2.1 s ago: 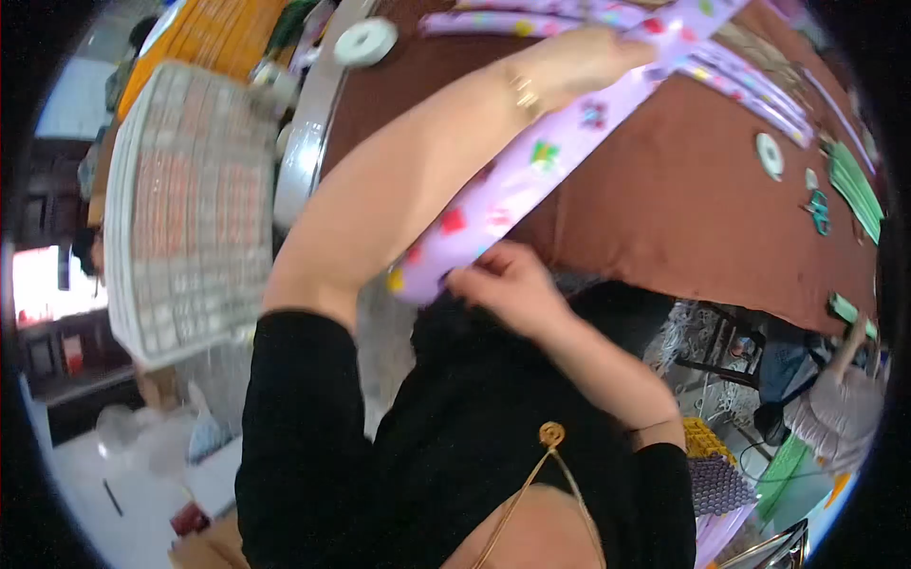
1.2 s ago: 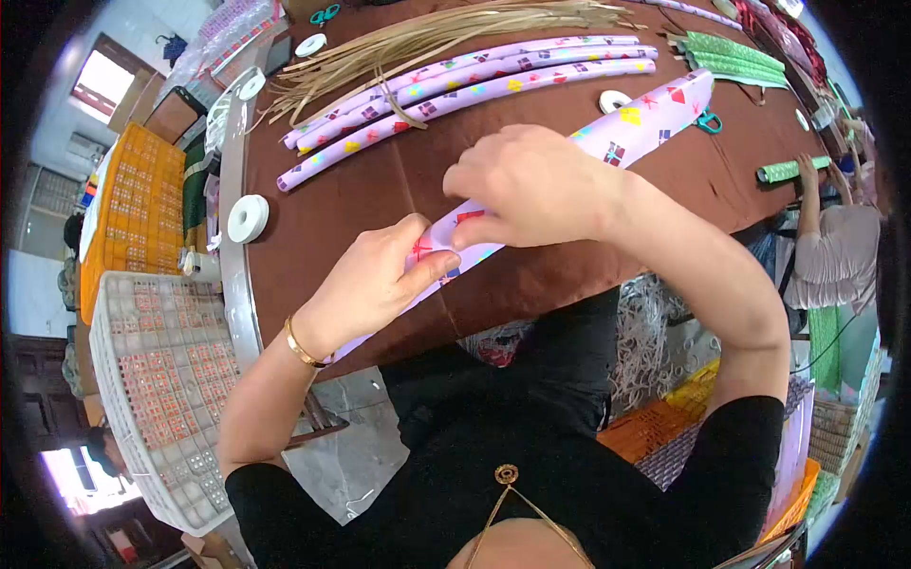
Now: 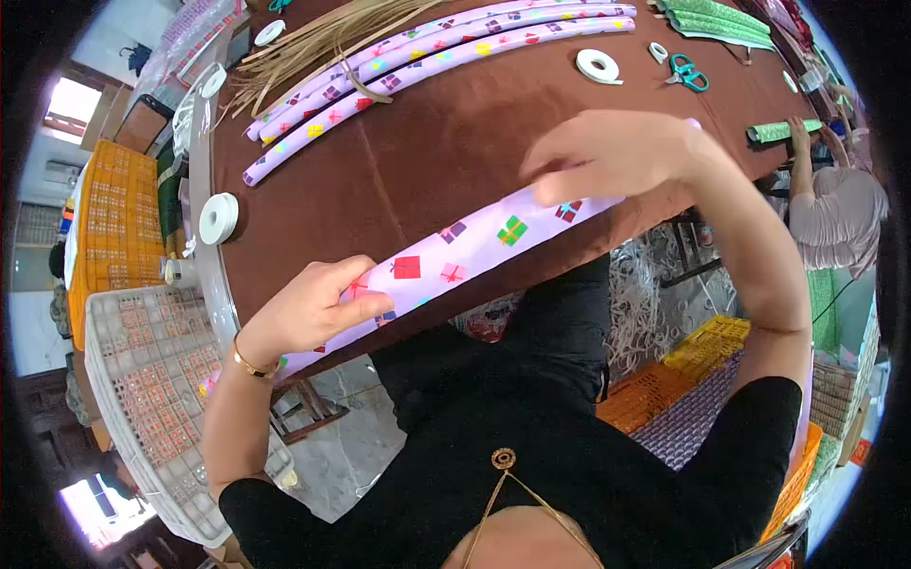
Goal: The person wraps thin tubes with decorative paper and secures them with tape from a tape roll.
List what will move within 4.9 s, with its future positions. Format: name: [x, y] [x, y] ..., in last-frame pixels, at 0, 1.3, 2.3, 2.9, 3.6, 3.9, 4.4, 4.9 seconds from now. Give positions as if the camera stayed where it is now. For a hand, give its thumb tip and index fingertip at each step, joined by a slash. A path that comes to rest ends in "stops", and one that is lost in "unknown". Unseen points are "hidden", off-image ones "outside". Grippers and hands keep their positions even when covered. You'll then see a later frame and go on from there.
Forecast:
lilac gift-patterned paper-wrapped tube: [448, 256] [422, 203] [456, 185] [449, 208] [458, 223] [463, 228] [474, 239] [482, 244]
left hand: [390, 306]/[371, 295] [428, 220]/[410, 225] [434, 205]/[448, 216] [453, 237]/[450, 228] [460, 261]/[451, 256] [461, 270]/[454, 257] [470, 286]/[462, 274] [472, 298]/[459, 278]
right hand: [547, 206]/[543, 183] [506, 180]/[501, 186] [450, 191]/[434, 172] [452, 190]/[455, 196] [492, 165]/[472, 147] [511, 166]/[481, 146] [535, 155]/[496, 139] [555, 151]/[507, 137]

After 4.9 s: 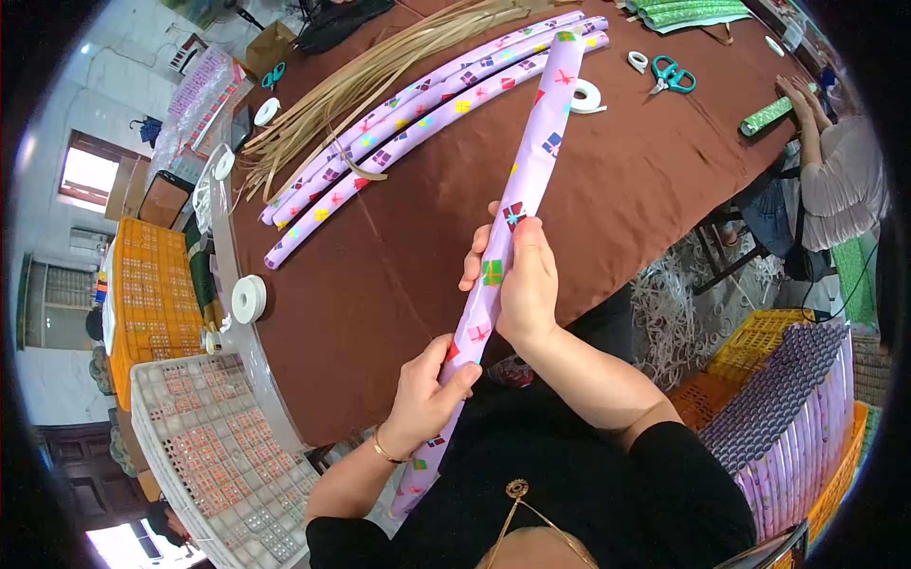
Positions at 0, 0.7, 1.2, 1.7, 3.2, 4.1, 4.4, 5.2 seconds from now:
lilac gift-patterned paper-wrapped tube: [480, 316] [478, 327] [452, 337] [456, 329] [470, 317] [465, 317] [462, 318] [480, 318]
left hand: [478, 365]/[467, 345] [473, 369]/[467, 352] [457, 343]/[457, 336] [461, 347]/[452, 337] [475, 335]/[467, 328] [466, 337]/[470, 336] [462, 335]/[468, 336] [477, 345]/[475, 340]
right hand: [536, 215]/[490, 206] [523, 222]/[487, 213] [525, 205]/[512, 192] [538, 183]/[532, 193] [509, 216]/[472, 221] [509, 236]/[468, 225] [494, 246]/[468, 226] [551, 180]/[506, 179]

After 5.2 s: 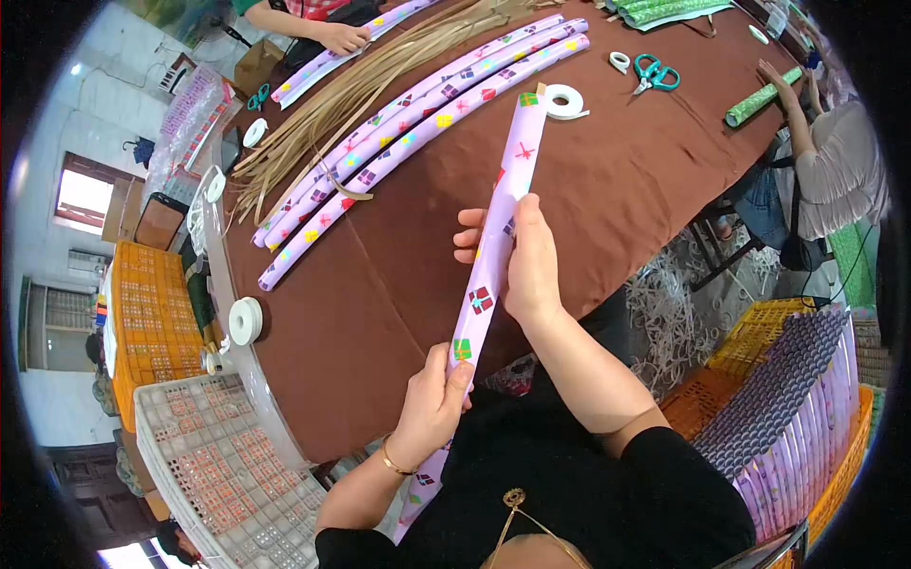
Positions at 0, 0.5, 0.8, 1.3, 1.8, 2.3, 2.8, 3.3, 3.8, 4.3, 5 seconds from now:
lilac gift-patterned paper-wrapped tube: [468, 334] [469, 337] [450, 337] [454, 351] [452, 350] [461, 343] [462, 343] [465, 339] [472, 337] [474, 337] [484, 337]
left hand: [467, 361]/[466, 355] [464, 363]/[466, 355] [452, 337]/[460, 338] [453, 349]/[463, 360] [437, 356]/[463, 363] [460, 279]/[490, 288] [466, 276]/[494, 295] [470, 272]/[493, 292] [478, 310]/[501, 294] [488, 338]/[493, 289] [514, 322]/[491, 279]
right hand: [532, 192]/[488, 193] [537, 194]/[496, 189] [516, 222]/[471, 209] [514, 212]/[471, 205] [532, 191]/[477, 183] [492, 217]/[469, 208] [493, 219]/[471, 206] [498, 212]/[477, 204] [508, 201]/[482, 201] [507, 204]/[482, 200] [508, 216]/[497, 201]

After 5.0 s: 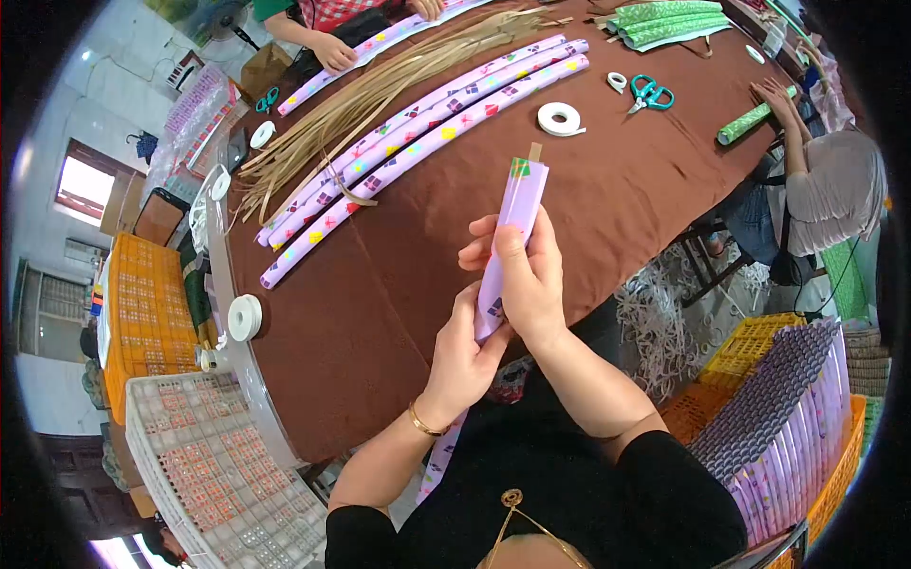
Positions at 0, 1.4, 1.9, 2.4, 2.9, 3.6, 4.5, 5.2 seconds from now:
lilac gift-patterned paper-wrapped tube: [481, 334] [500, 328] [505, 329] [492, 342] [492, 335] [478, 318] [487, 328] [502, 325]
left hand: [510, 323]/[489, 281] [522, 328]/[502, 286] [525, 329]/[509, 290] [503, 299]/[518, 307] [498, 357]/[504, 340] [483, 355]/[492, 336] [489, 314]/[508, 328] [481, 350]/[492, 379]
right hand: [508, 222]/[497, 208] [570, 180]/[521, 177] [590, 165]/[527, 170] [568, 161]/[524, 171] [576, 142]/[539, 152] [518, 169]/[504, 172] [540, 159]/[520, 173] [584, 116]/[566, 130]

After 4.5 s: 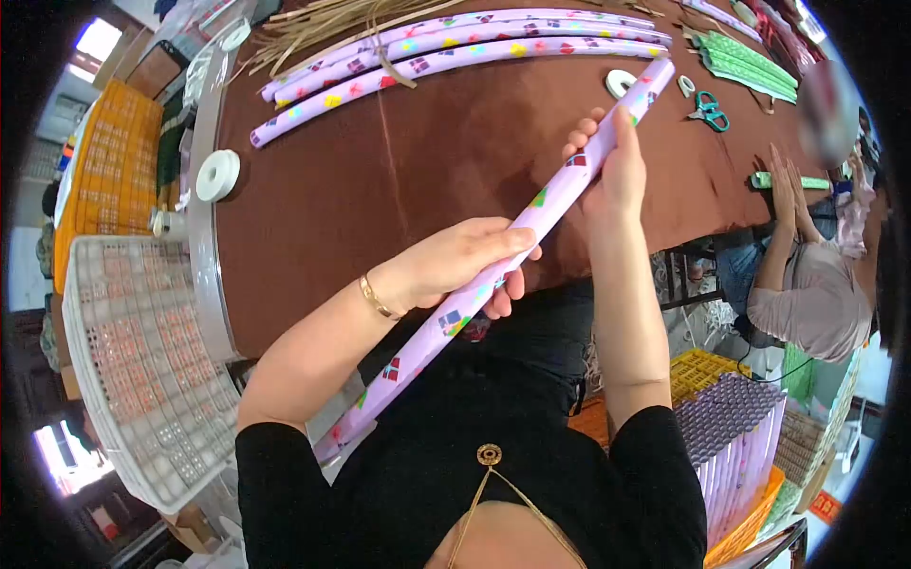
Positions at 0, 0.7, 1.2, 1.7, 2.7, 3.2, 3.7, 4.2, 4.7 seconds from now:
lilac gift-patterned paper-wrapped tube: [510, 249] [521, 253] [529, 253] [528, 250] [529, 258] [533, 267] [536, 266] [542, 272] [541, 252]
left hand: [527, 233]/[534, 256] [505, 269]/[497, 306] [510, 261]/[509, 304] [527, 248]/[533, 273] [508, 268]/[510, 307] [506, 283]/[511, 322] [507, 309]/[506, 328] [501, 314]/[497, 341] [510, 284]/[507, 323]
right hand: [621, 109]/[594, 112] [667, 96]/[643, 99] [663, 109]/[627, 105] [653, 110]/[617, 109] [664, 123]/[630, 118] [662, 118]/[629, 115] [666, 116]/[638, 114] [679, 117]/[652, 113] [666, 122]/[630, 116]

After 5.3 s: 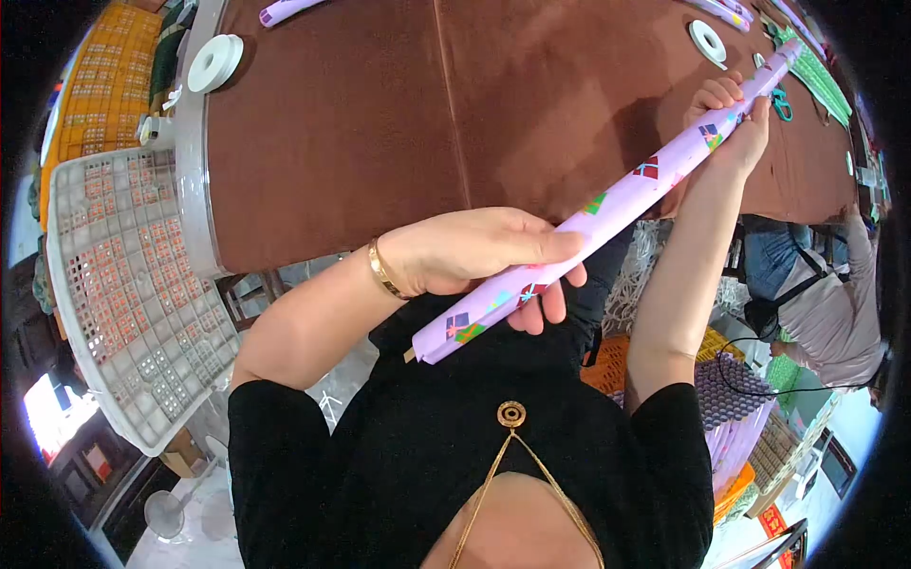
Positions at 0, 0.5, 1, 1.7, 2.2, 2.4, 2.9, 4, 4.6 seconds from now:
lilac gift-patterned paper-wrapped tube: [636, 188] [644, 192] [643, 193] [632, 202] [631, 198] [646, 194] [581, 139] [563, 131] [567, 130]
left hand: [574, 240]/[572, 280] [563, 239]/[574, 277] [563, 266]/[570, 279] [571, 252]/[567, 286] [562, 290]/[560, 287] [535, 289]/[541, 263] [399, 195]/[421, 153] [413, 196]/[431, 164] [415, 200]/[429, 175]
right hand: [764, 97]/[736, 75] [772, 106]/[746, 80] [774, 106]/[748, 80] [764, 96]/[739, 77] [759, 102]/[735, 84] [773, 117]/[748, 96] [710, 137]/[711, 146] [484, 182]/[468, 152] [483, 179]/[469, 150]

